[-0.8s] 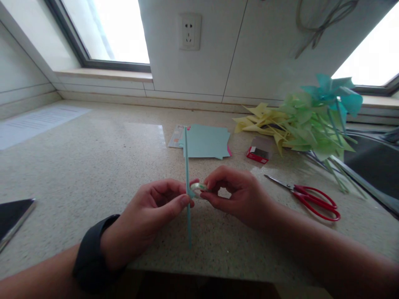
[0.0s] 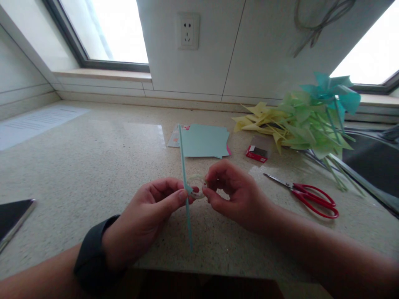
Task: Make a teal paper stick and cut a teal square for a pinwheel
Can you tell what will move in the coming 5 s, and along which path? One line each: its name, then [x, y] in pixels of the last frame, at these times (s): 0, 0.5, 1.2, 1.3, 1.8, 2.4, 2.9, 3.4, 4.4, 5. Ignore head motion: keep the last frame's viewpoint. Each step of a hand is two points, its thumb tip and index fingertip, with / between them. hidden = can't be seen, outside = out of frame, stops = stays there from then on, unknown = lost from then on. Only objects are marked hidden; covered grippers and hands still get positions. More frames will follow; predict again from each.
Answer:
rolled teal paper stick: [186, 186] [188, 190] [187, 190] [186, 190] [190, 196] [194, 202] [190, 198] [192, 200] [194, 201] [195, 203]
small roll of clear tape: [197, 189] [197, 190] [198, 190] [197, 189] [201, 195] [206, 211] [207, 211] [206, 207] [208, 208] [208, 210]
left hand: [190, 192]/[190, 195] [192, 198]/[194, 199] [192, 196]/[194, 196] [190, 195]/[192, 196] [195, 198]/[196, 202] [198, 205]/[196, 212] [193, 201]/[193, 205] [196, 202]/[194, 205] [201, 205]/[199, 206] [200, 206]/[198, 208]
right hand: [203, 193]/[210, 186] [206, 196]/[214, 200] [204, 198]/[213, 199] [204, 198]/[213, 201] [214, 192]/[201, 186] [217, 222]/[211, 223] [220, 222]/[216, 230] [221, 221]/[215, 231] [220, 220]/[218, 229] [220, 223]/[224, 233]

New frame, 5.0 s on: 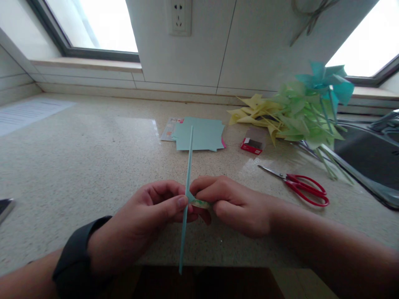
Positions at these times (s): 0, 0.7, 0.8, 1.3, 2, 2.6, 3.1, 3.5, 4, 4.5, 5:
left hand: [192, 199]/[190, 201] [187, 192]/[187, 196] [187, 192]/[187, 197] [188, 195]/[189, 197] [189, 199]/[188, 200] [189, 198]/[188, 202] [190, 200]/[188, 202] [188, 196]/[183, 198] [188, 198]/[185, 200] [192, 199]/[187, 202] [188, 197]/[183, 200]
right hand: [213, 215]/[216, 225] [205, 209]/[213, 217] [208, 209]/[212, 220] [217, 215]/[214, 223] [215, 217]/[227, 218] [217, 217]/[222, 221] [218, 218]/[225, 221] [208, 205]/[214, 217] [211, 210]/[217, 220] [218, 214]/[220, 219] [199, 223]/[206, 221]

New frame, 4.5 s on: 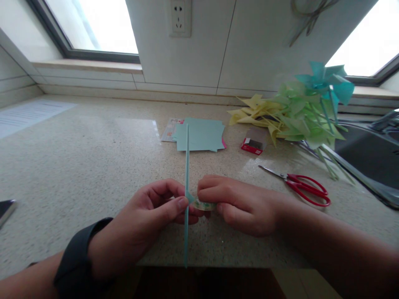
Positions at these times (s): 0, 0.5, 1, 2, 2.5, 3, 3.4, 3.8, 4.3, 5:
small roll of clear tape: [204, 204] [200, 207] [196, 207] [201, 197] [199, 193] [199, 191] [200, 196] [201, 193] [199, 192] [199, 189]
left hand: [193, 200]/[188, 202] [189, 198]/[184, 200] [186, 193]/[185, 197] [192, 202]/[198, 201] [193, 198]/[201, 199] [193, 204]/[201, 203] [196, 205]/[197, 213] [195, 201]/[199, 203] [194, 202]/[202, 203] [191, 199]/[197, 202]
right hand: [219, 215]/[221, 220] [200, 224]/[207, 222] [204, 219]/[208, 229] [204, 198]/[208, 199] [197, 196]/[207, 186] [201, 187]/[216, 183] [199, 197]/[206, 194] [201, 200]/[208, 189] [204, 193]/[211, 191] [198, 195]/[208, 185]

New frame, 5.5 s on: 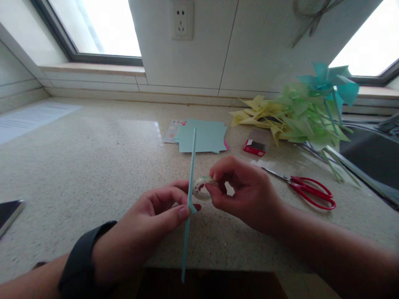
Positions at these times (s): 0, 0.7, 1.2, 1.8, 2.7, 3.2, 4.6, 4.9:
rolled teal paper stick: [190, 203] [190, 206] [188, 203] [184, 199] [183, 197] [184, 196] [188, 200] [189, 204]
small roll of clear tape: [203, 188] [204, 203] [203, 204] [205, 198] [207, 184] [209, 191] [209, 203] [211, 205]
left hand: [193, 207]/[196, 212] [200, 211]/[202, 217] [194, 206]/[198, 205] [193, 200]/[199, 192] [189, 197]/[192, 194] [191, 195]/[193, 195] [198, 204]/[200, 202] [197, 210]/[199, 206]
right hand: [207, 189]/[216, 188] [210, 211]/[198, 210] [211, 208]/[190, 208] [208, 195]/[206, 190] [205, 185]/[216, 182] [210, 198]/[209, 194] [220, 208]/[209, 222] [221, 211]/[206, 224]

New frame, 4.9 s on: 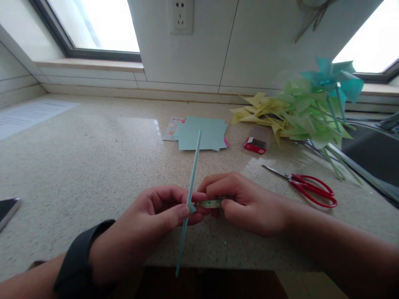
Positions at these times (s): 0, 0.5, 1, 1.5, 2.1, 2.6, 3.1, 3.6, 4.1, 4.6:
rolled teal paper stick: [189, 202] [192, 210] [183, 196] [186, 202] [182, 197] [182, 196] [179, 195] [180, 195] [182, 199] [186, 201]
small roll of clear tape: [211, 203] [211, 208] [207, 203] [205, 206] [203, 207] [202, 209] [201, 211] [202, 211] [204, 188] [209, 193]
left hand: [197, 208]/[198, 204] [200, 217]/[204, 212] [193, 198]/[195, 198] [197, 204]/[200, 201] [196, 202]/[196, 201] [192, 197]/[192, 198] [191, 200]/[189, 201] [192, 200]/[189, 202] [193, 202]/[191, 207] [201, 205]/[197, 213]
right hand: [222, 209]/[205, 222] [221, 215]/[216, 228] [223, 210]/[216, 221] [217, 210]/[215, 221] [220, 212]/[213, 221] [219, 214]/[208, 225] [216, 218]/[206, 226] [218, 221]/[206, 227] [210, 190]/[205, 196] [213, 195]/[216, 191]

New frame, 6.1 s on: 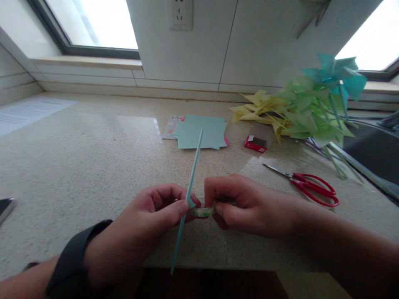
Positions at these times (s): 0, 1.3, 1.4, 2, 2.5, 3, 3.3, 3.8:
rolled teal paper stick: [187, 199] [185, 198] [185, 198] [184, 197] [185, 197] [181, 192] [178, 186] [183, 189]
small roll of clear tape: [201, 210] [201, 210] [201, 210] [200, 208] [201, 210] [198, 201] [194, 194] [197, 198]
left hand: [197, 202]/[196, 207] [195, 202]/[194, 207] [196, 203]/[194, 206] [195, 201]/[192, 206] [197, 204]/[193, 206] [189, 195]/[187, 200] [186, 193]/[186, 194] [189, 197]/[188, 199]
right hand: [219, 215]/[220, 218] [218, 216]/[217, 214] [217, 216]/[216, 214] [220, 217]/[214, 211] [218, 220]/[214, 212] [217, 193]/[212, 182] [206, 200]/[210, 191] [208, 197]/[211, 198]

